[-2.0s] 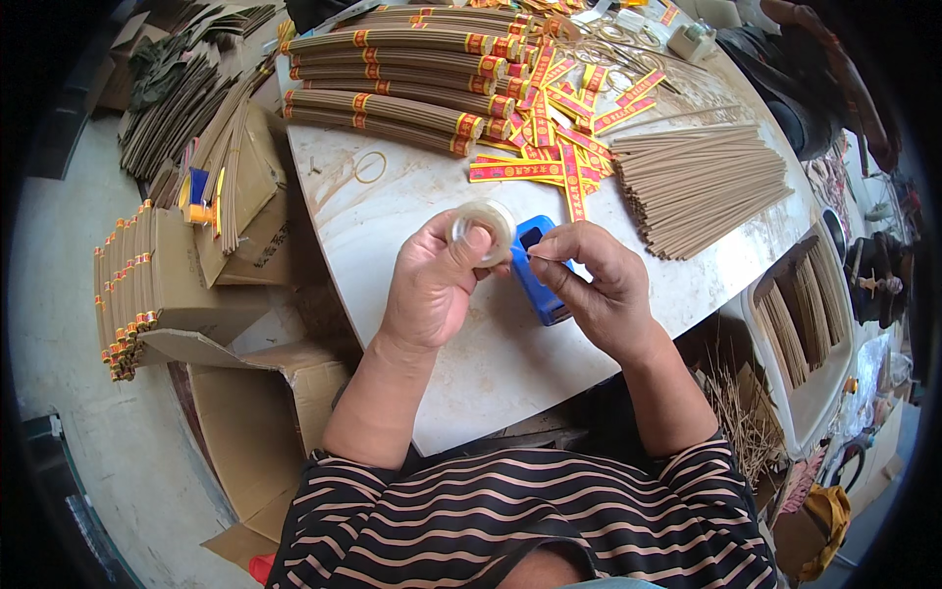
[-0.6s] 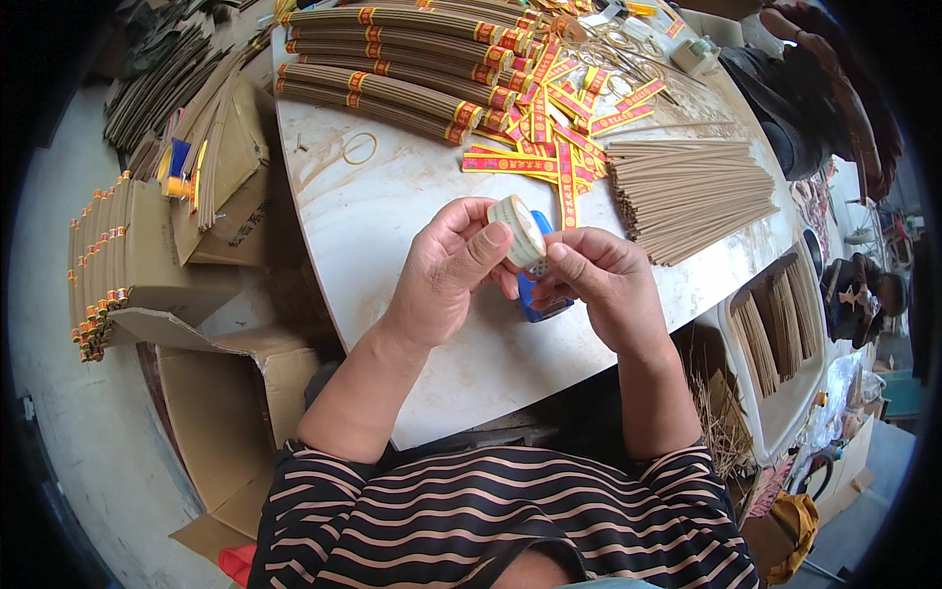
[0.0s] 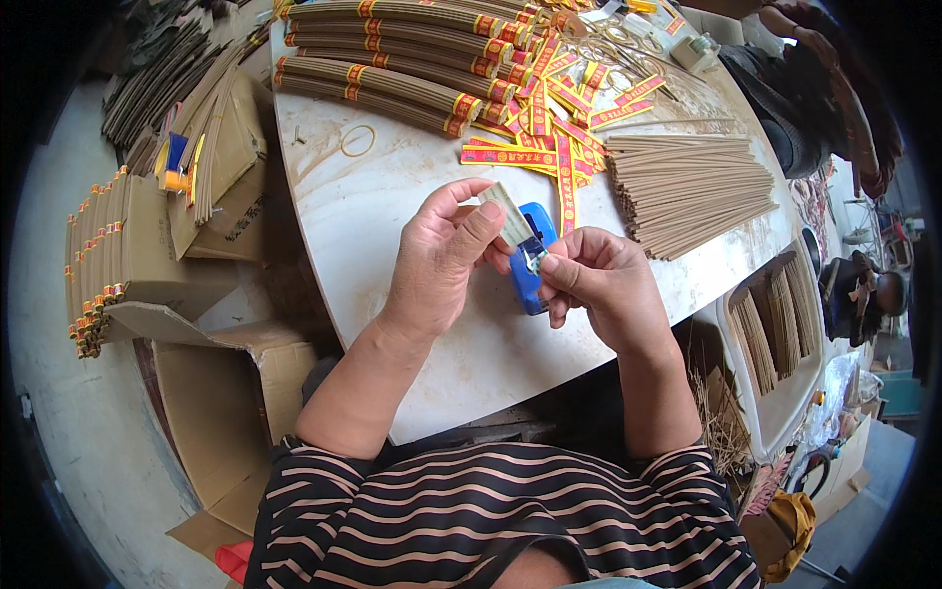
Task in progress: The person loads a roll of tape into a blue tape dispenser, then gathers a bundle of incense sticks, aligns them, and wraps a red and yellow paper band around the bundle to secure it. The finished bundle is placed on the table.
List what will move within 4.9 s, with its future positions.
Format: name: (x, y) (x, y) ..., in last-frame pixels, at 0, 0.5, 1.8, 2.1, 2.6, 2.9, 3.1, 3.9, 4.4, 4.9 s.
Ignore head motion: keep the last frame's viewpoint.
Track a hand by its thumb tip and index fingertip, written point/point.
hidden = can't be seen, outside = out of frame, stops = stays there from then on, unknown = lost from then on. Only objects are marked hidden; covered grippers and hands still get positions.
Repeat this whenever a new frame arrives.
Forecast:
roll of clear tape: (505, 215) (527, 237) (556, 243) (555, 241) (558, 236) (552, 234) (548, 233) (558, 232) (550, 275) (553, 285)
left hand: (491, 207)/(502, 190) (534, 235)/(517, 211) (585, 297)/(596, 320) (586, 289)/(598, 314) (587, 278)/(598, 307) (585, 280)/(591, 305) (584, 278)/(595, 304) (595, 287)/(595, 301) (529, 243)/(568, 247) (509, 264)/(553, 267)
right hand: (545, 255)/(547, 263) (536, 299)/(569, 220) (552, 262)/(565, 217) (555, 260)/(567, 220) (558, 250)/(568, 213) (552, 238)/(557, 202) (544, 236)/(553, 198) (560, 247)/(561, 200) (561, 291)/(567, 223) (561, 311)/(571, 277)

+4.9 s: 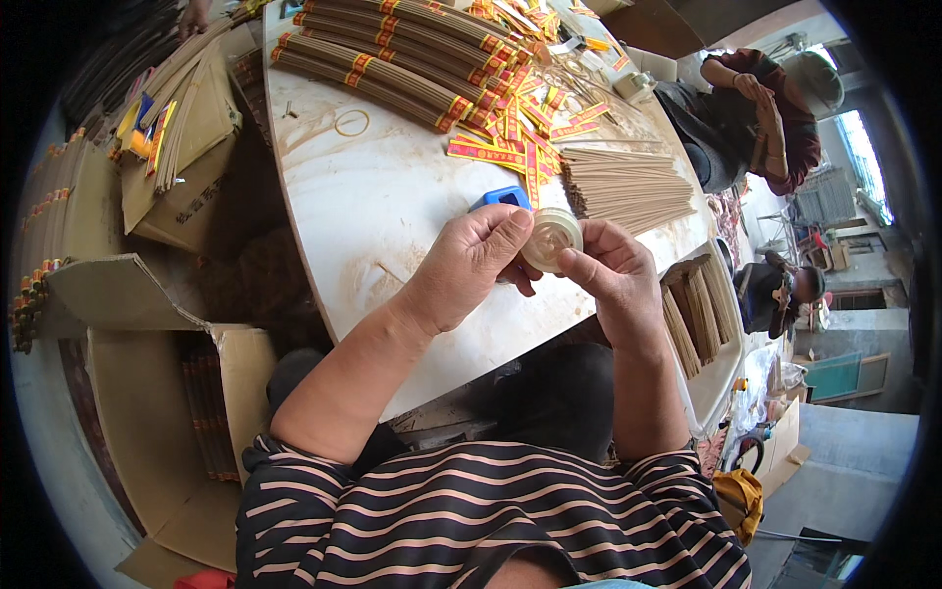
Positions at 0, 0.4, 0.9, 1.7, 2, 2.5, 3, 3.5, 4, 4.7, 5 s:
roll of clear tape: (551, 240) (553, 229) (524, 215) (527, 215) (545, 206) (548, 220) (557, 252) (559, 269) (552, 277) (552, 271) (551, 268)
blue tape dispenser: (505, 215) (505, 215) (510, 236) (514, 235) (517, 225) (506, 217) stops
left hand: (525, 218)/(545, 231) (503, 206)/(515, 205) (493, 226)/(484, 193) (512, 249)/(503, 192) (527, 237)/(518, 181) (536, 243)/(537, 204) (531, 263)/(548, 225) (537, 285)/(546, 258) (529, 287)/(525, 275) (550, 292)/(527, 283) (550, 292)/(527, 279)
right hand: (562, 257)/(559, 238) (555, 242)/(567, 203) (522, 223)/(533, 195) (525, 226)/(537, 199) (550, 221)/(567, 187) (574, 227)/(567, 198) (581, 211)/(539, 247) (576, 225)/(533, 262) (562, 237)/(535, 284) (572, 239)/(533, 272) (575, 236)/(530, 263)

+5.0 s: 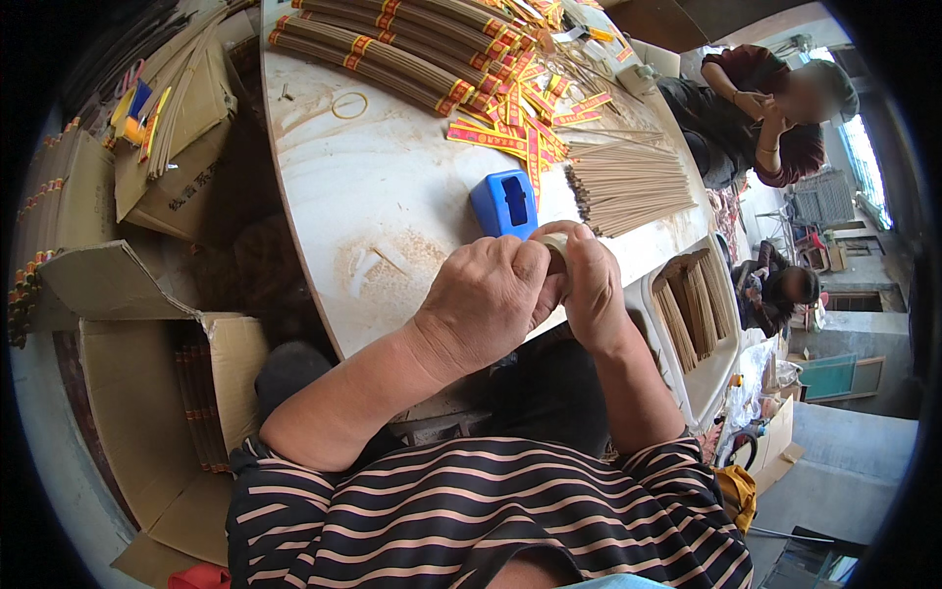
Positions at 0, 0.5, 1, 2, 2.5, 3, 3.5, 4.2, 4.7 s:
roll of clear tape: (553, 256) (560, 240) (553, 224) (530, 200) (520, 205) (518, 205) (521, 204) (516, 206) (501, 212)
left hand: (552, 281)/(529, 267) (559, 280)/(533, 222) (551, 257)/(532, 209) (520, 242)/(494, 175) (515, 241)/(497, 176) (511, 238)/(497, 176) (515, 239)/(498, 177) (515, 231)/(509, 182) (495, 237)/(504, 186)
right hand: (579, 223)/(531, 251) (588, 201)/(536, 209) (569, 195)/(540, 197) (528, 186)/(540, 184) (522, 191)/(528, 187) (518, 194)/(529, 186) (517, 187)/(534, 184) (557, 187)/(536, 185) (519, 273)/(519, 199)

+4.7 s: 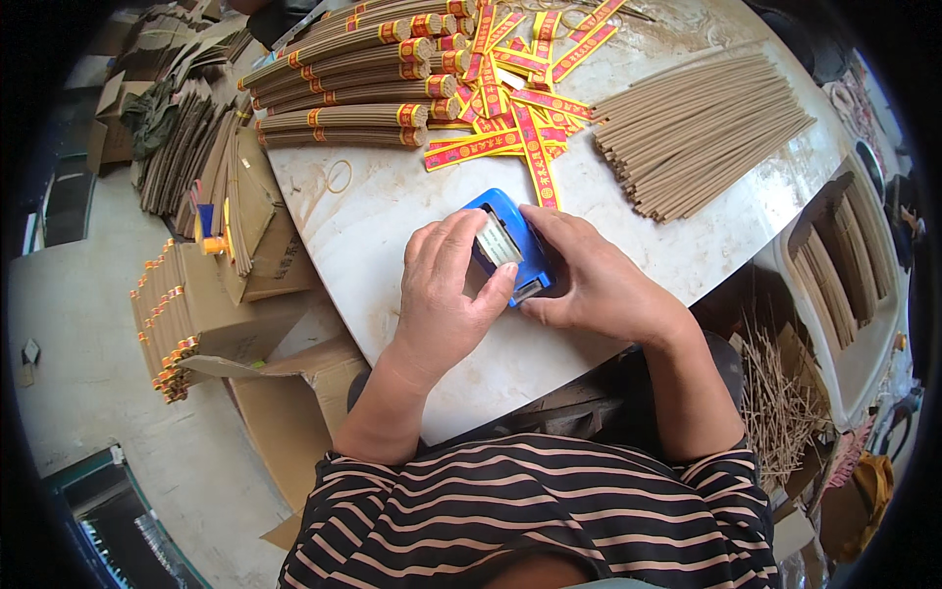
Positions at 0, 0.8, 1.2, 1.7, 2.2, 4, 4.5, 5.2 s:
roll of clear tape: (496, 243) (470, 233) (458, 233) (471, 252) (461, 252) (498, 245) (499, 243) (505, 237)
blue tape dispenser: (512, 247) (498, 251) (490, 265) (499, 272) (487, 269) (485, 267) (491, 267) (500, 268)
left hand: (503, 271)/(482, 215) (474, 261)/(461, 194) (470, 258)/(443, 200) (482, 285)/(459, 226) (472, 277)/(446, 225) (510, 280)/(454, 211) (522, 267)/(468, 210) (531, 272)/(474, 209)
right hand: (537, 309)/(527, 210) (516, 304)/(493, 181) (503, 309)/(477, 191) (504, 314)/(478, 197) (499, 305)/(467, 199) (491, 261)/(501, 214) (491, 249)/(505, 225) (499, 237)/(522, 228)

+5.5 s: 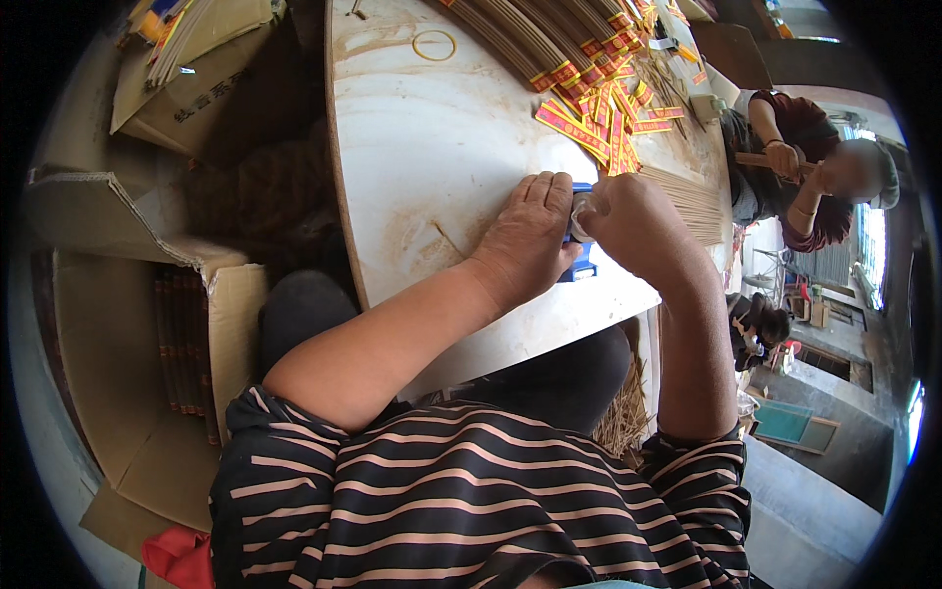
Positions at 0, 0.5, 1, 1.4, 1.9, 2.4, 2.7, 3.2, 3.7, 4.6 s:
left hand: (572, 251)/(568, 177) (570, 246)/(570, 178) (572, 245)/(568, 179) (575, 249)/(572, 182) (572, 243)/(564, 177) (573, 240)/(568, 181) (574, 241)/(567, 182) (572, 246)/(565, 183) (575, 251)/(564, 180) (578, 249)/(600, 188)
right hand: (590, 216)/(604, 217) (586, 213)/(600, 216) (591, 228)/(603, 218) (589, 218)/(593, 198) (590, 221)/(604, 189) (592, 211)/(602, 213) (589, 217)/(602, 207) (588, 226)/(602, 208) (604, 222)/(614, 209) (589, 230)/(604, 203)

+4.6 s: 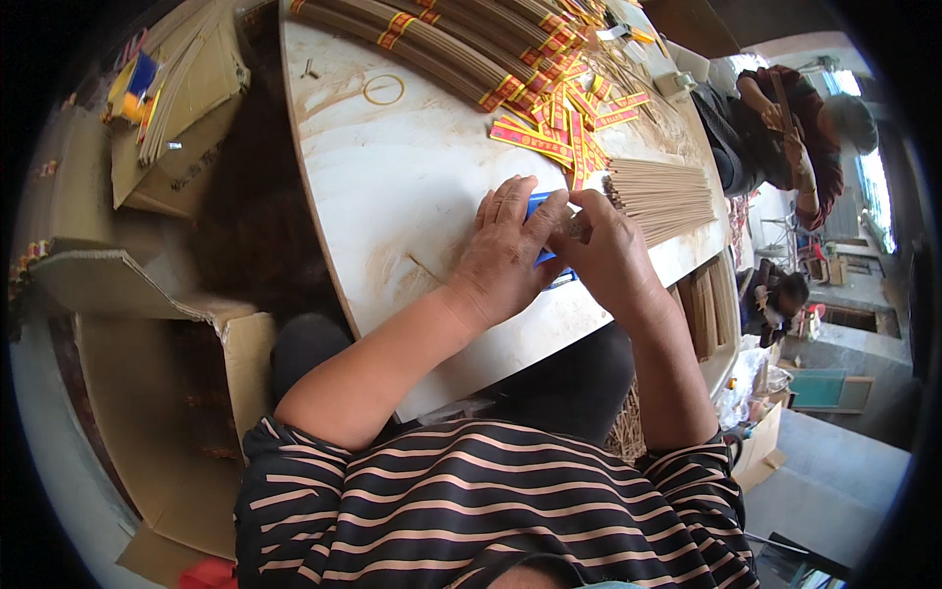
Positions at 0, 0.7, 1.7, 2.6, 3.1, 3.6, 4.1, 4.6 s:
roll of clear tape: (568, 227) (533, 226) (528, 223) (635, 201) (645, 206) (629, 202) (634, 213) (630, 211)
blue tape dispenser: (546, 241) (562, 243) (576, 244) (644, 268) stops
left hand: (553, 255)/(558, 192) (521, 257)/(542, 200) (515, 253)/(543, 195) (648, 207)/(629, 177) (657, 218)/(644, 188) (627, 210)/(619, 187) (629, 224)/(623, 184) (633, 218)/(617, 180)
right hand: (557, 234)/(570, 205) (516, 305)/(555, 195) (521, 293)/(545, 182) (643, 218)/(626, 180) (653, 218)/(638, 185) (640, 212)/(629, 186) (646, 232)/(634, 198) (644, 229)/(629, 196)

